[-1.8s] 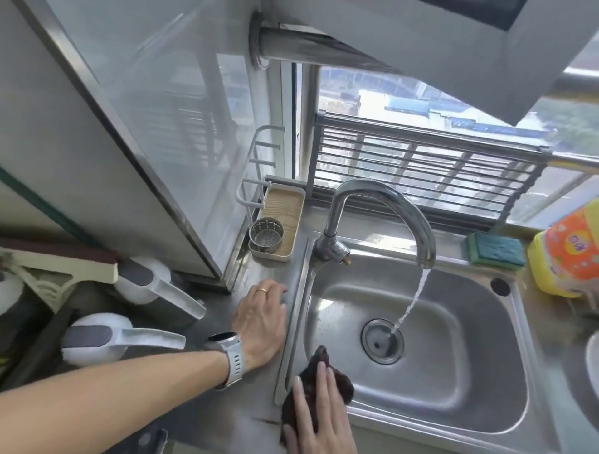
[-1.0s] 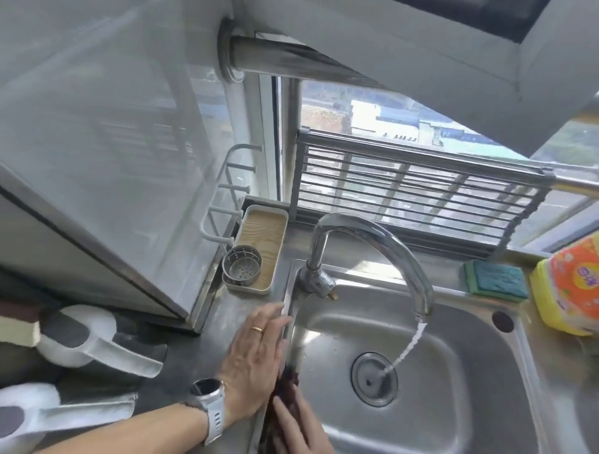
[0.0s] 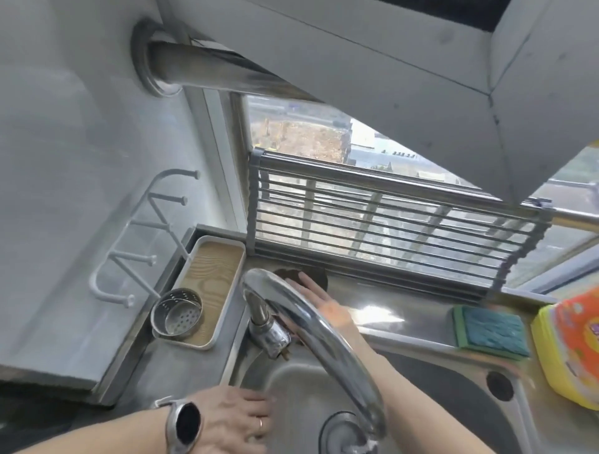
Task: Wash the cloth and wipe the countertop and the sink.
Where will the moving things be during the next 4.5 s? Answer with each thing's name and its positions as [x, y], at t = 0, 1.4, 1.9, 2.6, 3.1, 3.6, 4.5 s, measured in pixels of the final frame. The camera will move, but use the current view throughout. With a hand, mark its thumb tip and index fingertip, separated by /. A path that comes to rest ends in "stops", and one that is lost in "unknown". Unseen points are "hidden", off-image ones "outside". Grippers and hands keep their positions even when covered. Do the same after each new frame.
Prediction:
dark brown cloth: [304, 281] [510, 410] outside outside outside outside outside
left hand: [257, 414]/[273, 404] [252, 440]/[256, 437] outside [232, 409]/[255, 399] [234, 452]/[248, 438] [227, 453]/[256, 448] outside/[257, 453]
right hand: [288, 310]/[277, 284] outside/[514, 408] outside [236, 408]/[227, 404] outside outside outside

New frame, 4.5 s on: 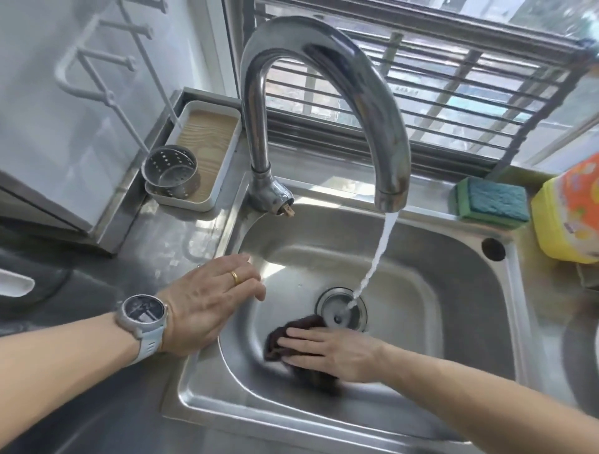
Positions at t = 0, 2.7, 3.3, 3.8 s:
dark brown cloth: [298, 348] [359, 232] [330, 386] [328, 399]
left hand: [226, 297]/[260, 294] [226, 297]/[257, 296] [228, 298]/[258, 295] [238, 302]/[261, 298]
right hand: [317, 360]/[289, 353] [382, 246]/[360, 240] [344, 392]/[330, 380] [336, 389]/[326, 395]

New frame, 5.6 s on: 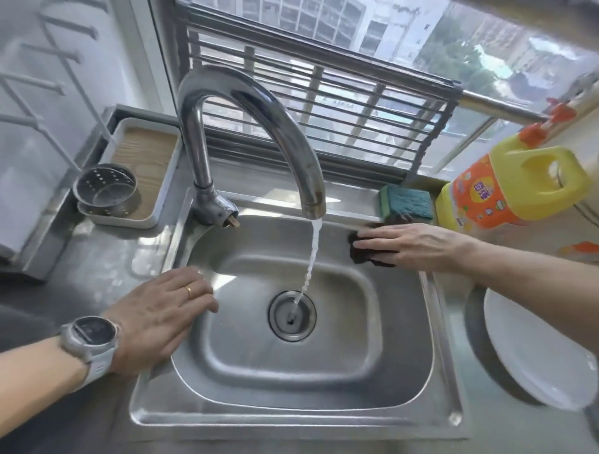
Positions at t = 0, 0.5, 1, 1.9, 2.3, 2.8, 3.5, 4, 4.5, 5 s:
dark brown cloth: [365, 249] [272, 269] [185, 330] [239, 329] [277, 277] [301, 366] [299, 298] [298, 286] [293, 312] [288, 339]
left hand: [188, 323]/[212, 311] [191, 317]/[212, 307] [177, 304]/[204, 288] [191, 309]/[210, 305] [183, 312]/[209, 304] [178, 312]/[209, 301] [291, 256]/[299, 273] [298, 267]/[310, 261] [301, 274]/[311, 300] [283, 281]/[298, 298]
right hand: [380, 258]/[362, 250] [295, 274]/[277, 260] [193, 298]/[179, 290] [261, 346]/[234, 324] [299, 290]/[268, 275] [310, 365]/[298, 356] [282, 267]/[282, 284] [303, 263]/[291, 265] [299, 282]/[291, 288] [296, 287]/[284, 302]

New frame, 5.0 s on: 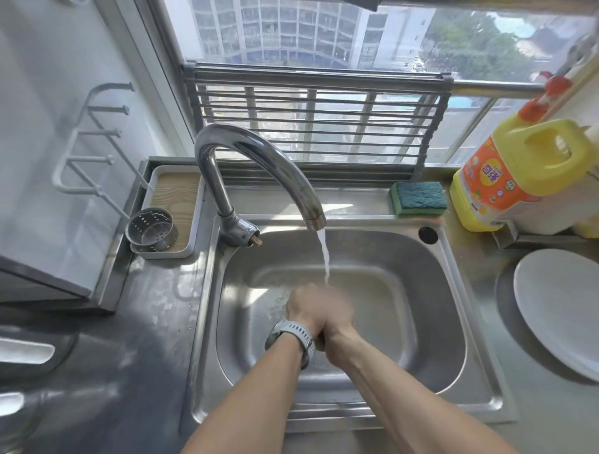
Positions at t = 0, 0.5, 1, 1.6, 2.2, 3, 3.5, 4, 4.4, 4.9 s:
dark brown cloth: [320, 341] [337, 327] [340, 282] [298, 266] [288, 310] [348, 292] [372, 300] [456, 240] [415, 290] [430, 270]
left hand: [309, 288]/[325, 302] [322, 310]/[330, 313] [315, 280]/[315, 277] [279, 257]/[274, 245] [257, 312]/[263, 300] [306, 265]/[295, 266] [321, 263]/[265, 277] [332, 280]/[315, 277] [320, 246]/[291, 196] [314, 327]/[307, 307]
right hand: [321, 292]/[311, 307] [320, 317]/[324, 322] [342, 280]/[362, 277] [322, 254]/[319, 265] [319, 306]/[303, 274] [403, 284]/[407, 279] [462, 208]/[471, 206] outside [578, 273]/[522, 215] [512, 237]/[499, 240]

